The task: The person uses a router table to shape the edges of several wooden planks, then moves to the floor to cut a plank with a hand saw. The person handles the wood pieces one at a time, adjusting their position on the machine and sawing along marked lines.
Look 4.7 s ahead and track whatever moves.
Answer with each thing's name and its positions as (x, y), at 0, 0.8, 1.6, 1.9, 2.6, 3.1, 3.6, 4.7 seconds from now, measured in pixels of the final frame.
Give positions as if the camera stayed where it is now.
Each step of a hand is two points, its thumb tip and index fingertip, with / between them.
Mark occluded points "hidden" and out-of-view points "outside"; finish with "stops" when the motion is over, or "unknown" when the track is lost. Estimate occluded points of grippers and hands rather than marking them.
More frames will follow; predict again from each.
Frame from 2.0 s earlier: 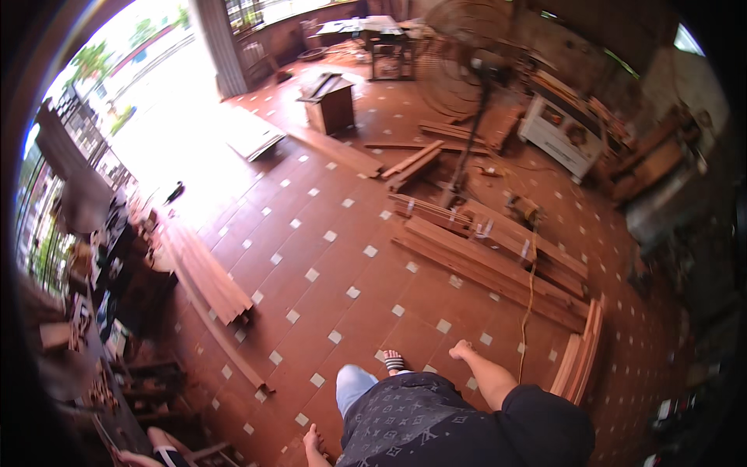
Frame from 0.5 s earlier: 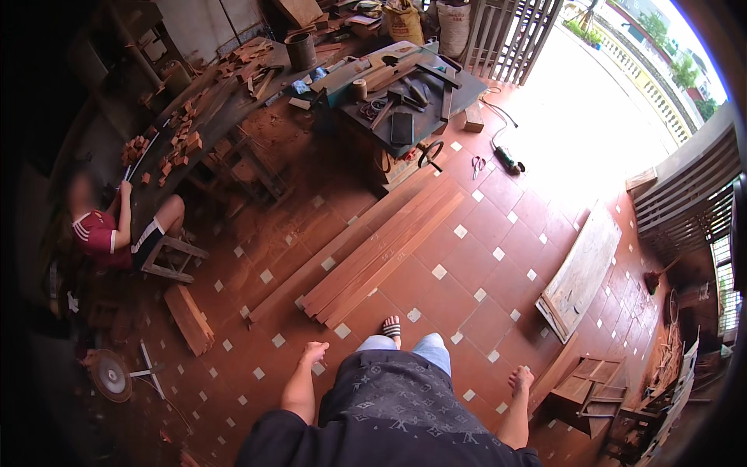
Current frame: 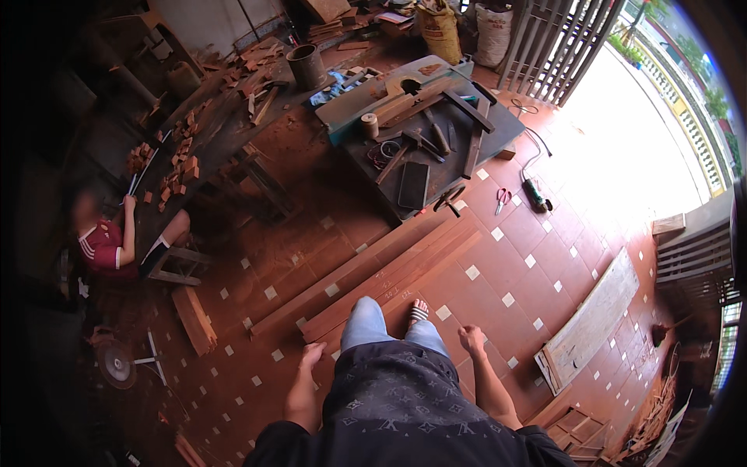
wooden frame saw: (266, 187) (266, 187) (282, 188) (281, 199) (343, 230) (479, 263) (589, 278) (609, 353)
left hand: (326, 341)/(327, 346) (266, 181)/(256, 180) (266, 174)/(256, 167) (267, 197)/(264, 191) (318, 240)/(310, 228) (462, 259)/(456, 252) (600, 286)/(600, 279) (627, 346)/(632, 343)
right hand: (463, 330)/(464, 331) (434, 236)/(454, 234) (354, 361)/(374, 376) (362, 365)/(379, 378) (414, 415)/(419, 421) (451, 403)/(452, 410) (503, 377)/(494, 379) (556, 321)/(552, 314)

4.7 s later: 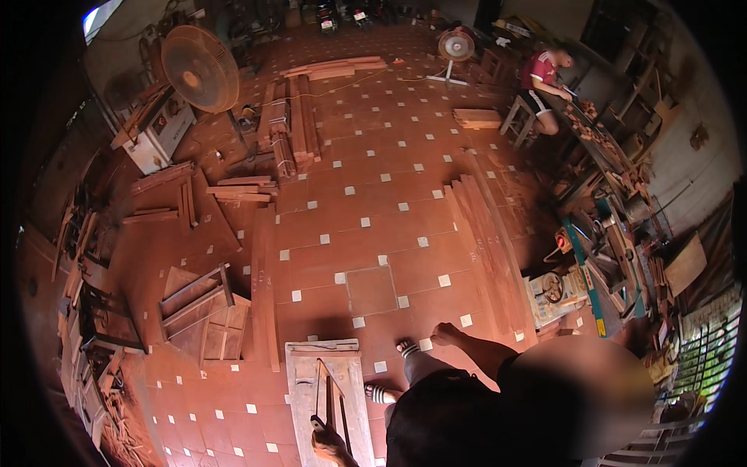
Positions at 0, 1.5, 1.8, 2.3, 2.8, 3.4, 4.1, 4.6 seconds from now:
wooden frame saw: (330, 403) (320, 389) (322, 388) (323, 392) (325, 386) (313, 387) (327, 388) (324, 387)
long reddish wooden plank marked T22: (474, 255) (474, 255) (474, 255) (448, 290) (416, 302) (361, 362) (405, 379) (409, 376)
left hand: (328, 425)/(326, 435) (301, 378)/(289, 375) (304, 381)/(293, 376) (304, 391)/(297, 389) (309, 380)/(303, 383) (299, 379)/(293, 379) (322, 372)/(316, 369) (303, 373)/(300, 375)
right hand: (430, 337)/(436, 339) (483, 365)/(486, 366) (492, 336)/(493, 339) (461, 339)/(459, 340) (420, 361)/(419, 361) (391, 440)/(387, 441) (397, 458)/(408, 454) (402, 458)/(412, 453)

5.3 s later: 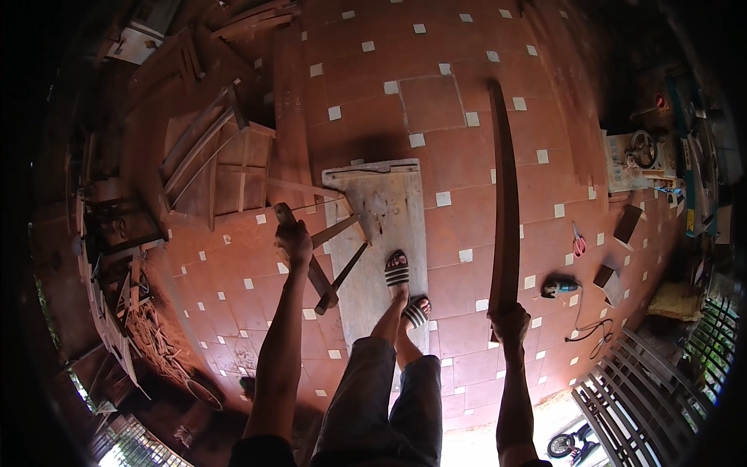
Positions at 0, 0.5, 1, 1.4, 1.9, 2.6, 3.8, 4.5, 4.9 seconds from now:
wooden frame saw: (328, 237) (338, 232) (328, 226) (332, 237) (390, 285) (426, 297) (428, 257) stops
long reddish wooden plank marked T22: (507, 193) (444, 215) (404, 238) (404, 232) (411, 234) stops
left hand: (299, 224)/(297, 229) (315, 206)/(309, 212) (298, 196)/(299, 196) (296, 219)/(297, 227) (395, 303)/(389, 299) (366, 358)/(371, 338) (245, 357)/(233, 353) (312, 276)/(304, 270) (394, 207)/(406, 194)
right hand: (492, 315)/(503, 313) (449, 348)/(459, 342) (418, 355)/(425, 351) (415, 347)/(419, 346) (375, 347)/(383, 332) (390, 355)/(396, 356) (326, 418)/(326, 428) (382, 323)/(393, 317) (400, 283)/(406, 280)

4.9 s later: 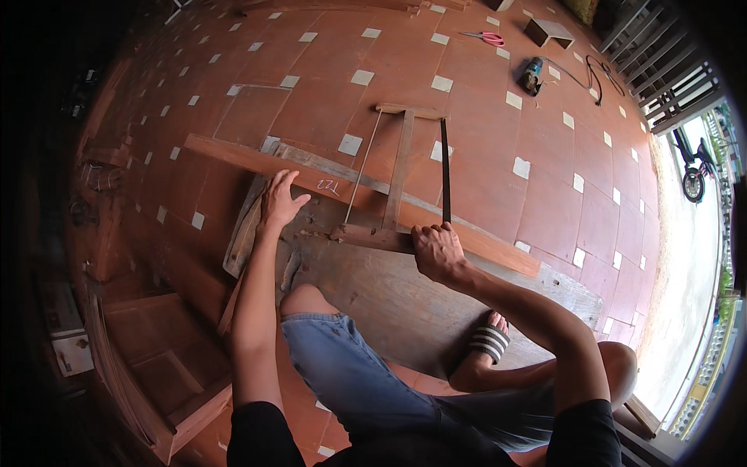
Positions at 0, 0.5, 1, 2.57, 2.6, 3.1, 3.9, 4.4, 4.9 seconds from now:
wooden frame saw: (399, 173) (461, 138) (454, 137) (337, 150) (335, 150) (335, 150) (333, 157) (340, 142) (336, 153)
long reddish wooden plank marked T22: (350, 195) (345, 192) (350, 179) (339, 177) stops
left hand: (306, 198)/(297, 171) (321, 201)/(318, 169) (330, 186)/(328, 155) (331, 186)/(332, 160) (331, 186)/(332, 160) (331, 183)/(332, 157) (329, 185)/(330, 157) (294, 136)/(256, 151) (295, 136)/(266, 153)
right hand: (421, 250)/(421, 238) (496, 216)/(508, 228) (488, 214)/(498, 233) (373, 242)/(382, 257) (373, 243)/(382, 258) (371, 236)/(383, 254) (371, 246)/(383, 264) (363, 210)/(369, 224) (368, 229)/(376, 247)

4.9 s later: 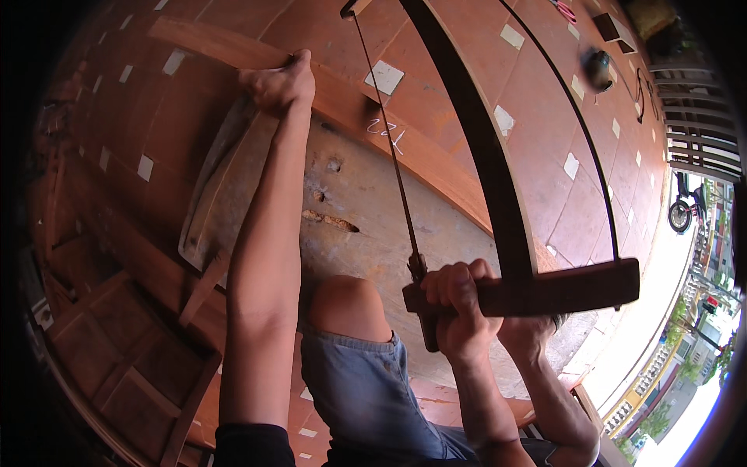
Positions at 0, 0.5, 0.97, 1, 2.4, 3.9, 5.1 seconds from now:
wooden frame saw: (486, 140) (494, 177) (495, 182) (499, 193) (497, 173) (472, 105) (488, 154)
right hand: (464, 275)/(465, 298) (483, 365)/(483, 379) (482, 382)/(480, 392) (485, 390)/(482, 400) (477, 343)/(476, 359) (466, 243)/(475, 270) (467, 298)/(469, 319)

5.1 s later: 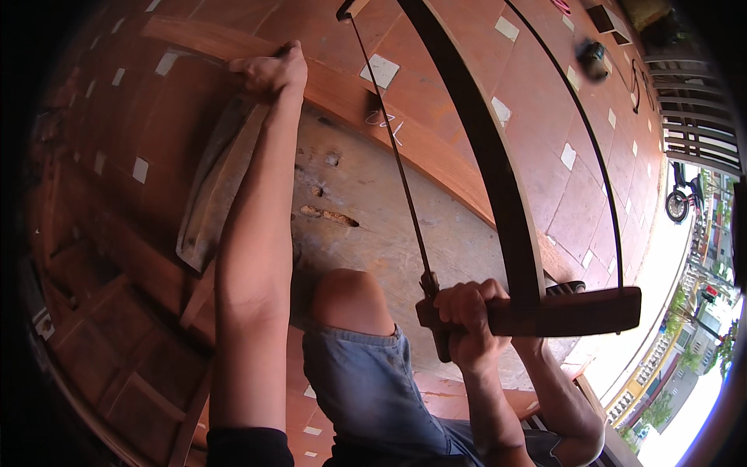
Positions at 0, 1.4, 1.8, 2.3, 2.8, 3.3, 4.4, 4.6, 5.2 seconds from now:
wooden frame saw: (490, 146) (523, 45) (493, 29) (473, 69) (490, 116) (477, 108) (501, 179) (474, 93) (476, 108)
long reddish wooden plank marked T22: (379, 123) (380, 122) (396, 122) (383, 119) stops
left hand: (299, 44)/(242, 66) (324, 59)/(260, 45) (336, 87)/(298, 65) (299, 44)/(252, 72) (299, 43)/(247, 71) (302, 42)/(254, 70) (297, 41)/(257, 70) stops
right hand: (472, 292)/(474, 313) (529, 42)/(532, 71) (476, 108)/(490, 136) (453, 175)/(462, 203) (477, 255)/(485, 282) (454, 214)/(460, 240) (490, 384)/(488, 388) (450, 200)/(454, 225) (455, 236)/(460, 258)

